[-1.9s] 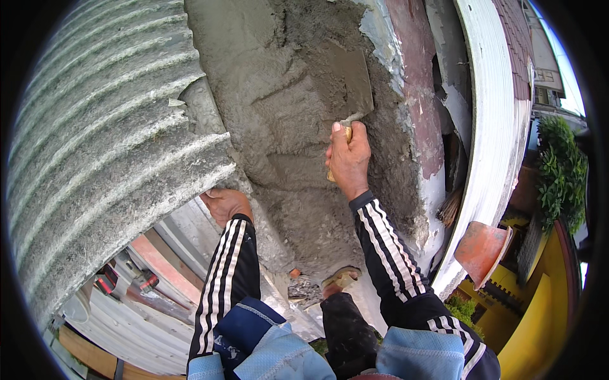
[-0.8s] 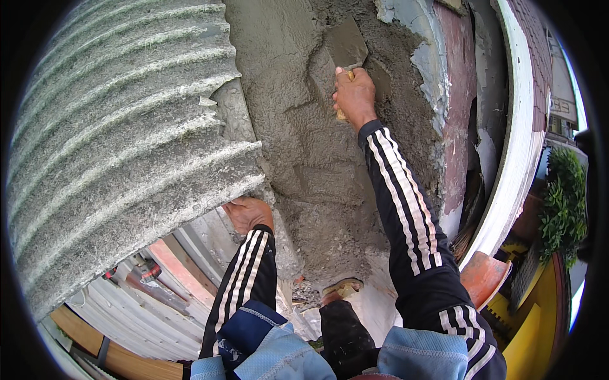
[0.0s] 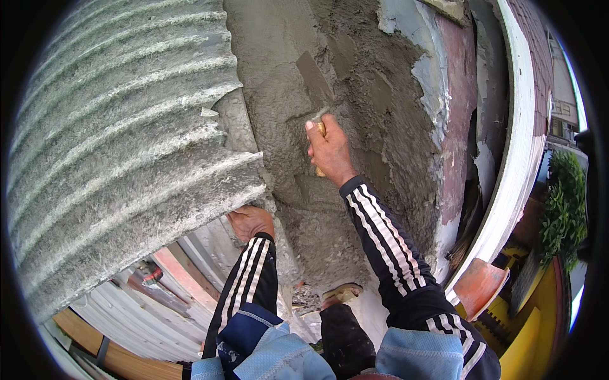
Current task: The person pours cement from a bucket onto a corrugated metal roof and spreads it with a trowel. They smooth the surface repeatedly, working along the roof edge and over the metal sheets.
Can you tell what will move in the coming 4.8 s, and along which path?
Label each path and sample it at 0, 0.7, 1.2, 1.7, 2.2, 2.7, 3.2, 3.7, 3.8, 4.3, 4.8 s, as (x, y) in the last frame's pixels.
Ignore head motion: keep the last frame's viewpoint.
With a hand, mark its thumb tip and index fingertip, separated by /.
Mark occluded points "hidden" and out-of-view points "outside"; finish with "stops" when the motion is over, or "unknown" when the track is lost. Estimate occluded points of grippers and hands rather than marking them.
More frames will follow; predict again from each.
metal trowel with wooden handle: (319, 100) (329, 58) (362, 75) (303, 67) (333, 20) (360, 101) (302, 127) (339, 73) (346, 58) (382, 79) (382, 71)
right hand: (310, 124)/(317, 130) (318, 72)/(331, 72) (345, 93)/(352, 97) (298, 88)/(308, 91) (322, 32)/(334, 37) (335, 118)/(338, 128) (297, 151)/(308, 149) (326, 92)/(339, 92) (328, 79)/(341, 82) (362, 97)/(364, 108) (353, 87)/(356, 96)

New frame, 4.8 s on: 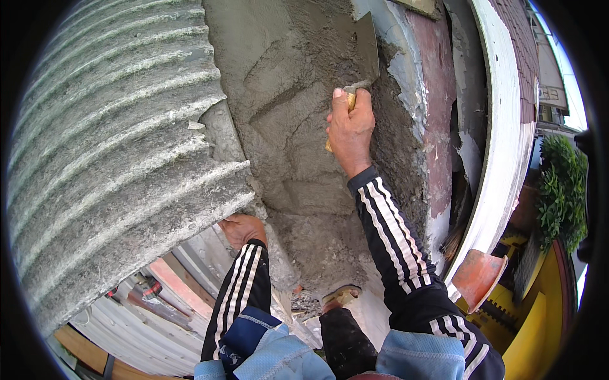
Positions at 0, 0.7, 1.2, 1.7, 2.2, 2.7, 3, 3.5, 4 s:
metal trowel with wooden handle: (360, 72) (345, 125) (288, 103) (344, 97) (357, 182) (327, 166) (334, 133) (375, 111) (358, 108)
right hand: (333, 90)/(336, 99) (328, 151)/(333, 157) (279, 119)/(290, 122) (332, 115)/(340, 118) (339, 206)/(342, 211) (319, 187)/(329, 184) (324, 159)/(336, 155) (360, 127)/(361, 137) (343, 134)/(352, 144)

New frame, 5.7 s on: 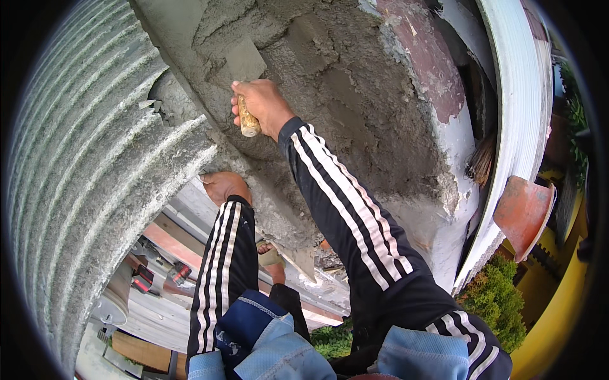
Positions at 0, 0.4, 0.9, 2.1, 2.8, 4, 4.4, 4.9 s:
metal trowel with wooden handle: (246, 76) (295, 154) (341, 106) (325, 80) (340, 153) (289, 173) (353, 183) (392, 108)
right hand: (234, 85)/(236, 94) (298, 167)/(308, 169) (333, 134)/(348, 135) (317, 109)/(331, 111) (329, 189)/(339, 190) (317, 183)/(314, 186) (352, 231)/(352, 222) (377, 147)/(386, 154)

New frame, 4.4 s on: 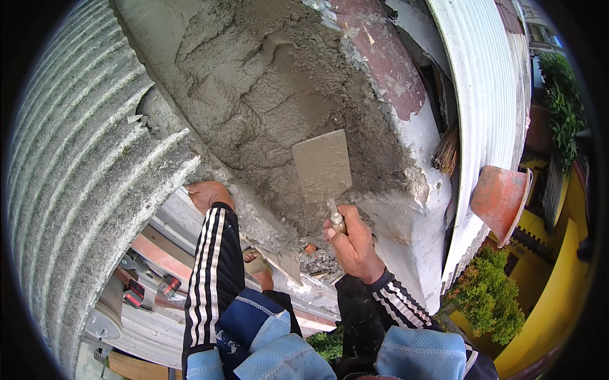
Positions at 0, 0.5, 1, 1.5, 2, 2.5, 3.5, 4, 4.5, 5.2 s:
metal trowel with wooden handle: (326, 184) (357, 111) (303, 183) (269, 160) (325, 178) (313, 86) (360, 176) (272, 187) (295, 148) (328, 208)
right hand: (329, 229)/(329, 220) (345, 148)/(355, 154) (318, 211)/(326, 210) (280, 185)/(292, 181) (325, 197)/(322, 195) (306, 124)/(321, 115) (343, 209)/(348, 199) (285, 204)/(287, 204) (294, 174)/(304, 174) (339, 229)/(339, 230)

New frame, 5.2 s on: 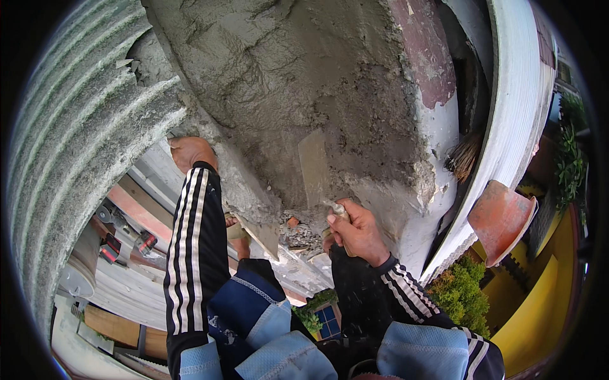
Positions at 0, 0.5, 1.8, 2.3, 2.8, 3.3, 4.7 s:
metal trowel with wooden handle: (320, 185) (249, 100) (358, 130) (408, 185) (240, 100) (248, 179) (393, 176)
left hand: (169, 140)/(179, 148) (171, 143)/(180, 149) (173, 134)/(172, 134) (174, 137)/(177, 139) stops
right hand: (328, 211)/(327, 211) (256, 121)/(266, 122) (337, 162)/(353, 163) (377, 216)/(379, 213) (242, 122)/(254, 124) (285, 204)/(285, 201) (370, 205)/(385, 206)

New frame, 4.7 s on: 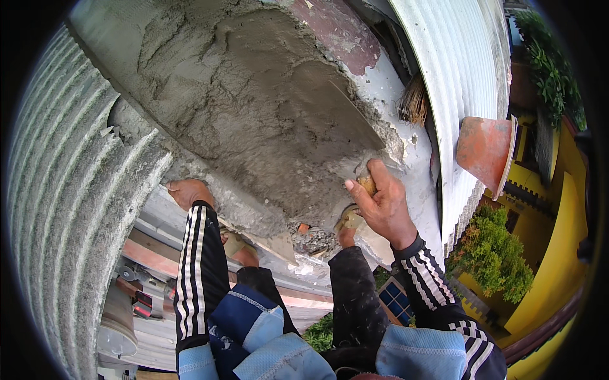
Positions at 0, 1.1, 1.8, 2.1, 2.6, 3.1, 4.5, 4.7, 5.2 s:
metal trowel with wooden handle: (360, 147) (365, 169) (261, 139) (280, 151) (277, 169) (291, 147) (306, 144) (329, 161) (230, 125)
right hand: (349, 180)/(364, 175) (348, 197)/(356, 192) (271, 160)/(281, 162) (291, 168)/(297, 173) (277, 200)/(281, 194) (289, 170)/(297, 165) (299, 170)/(309, 162) (322, 187)/(327, 183) (233, 152)/(242, 147)

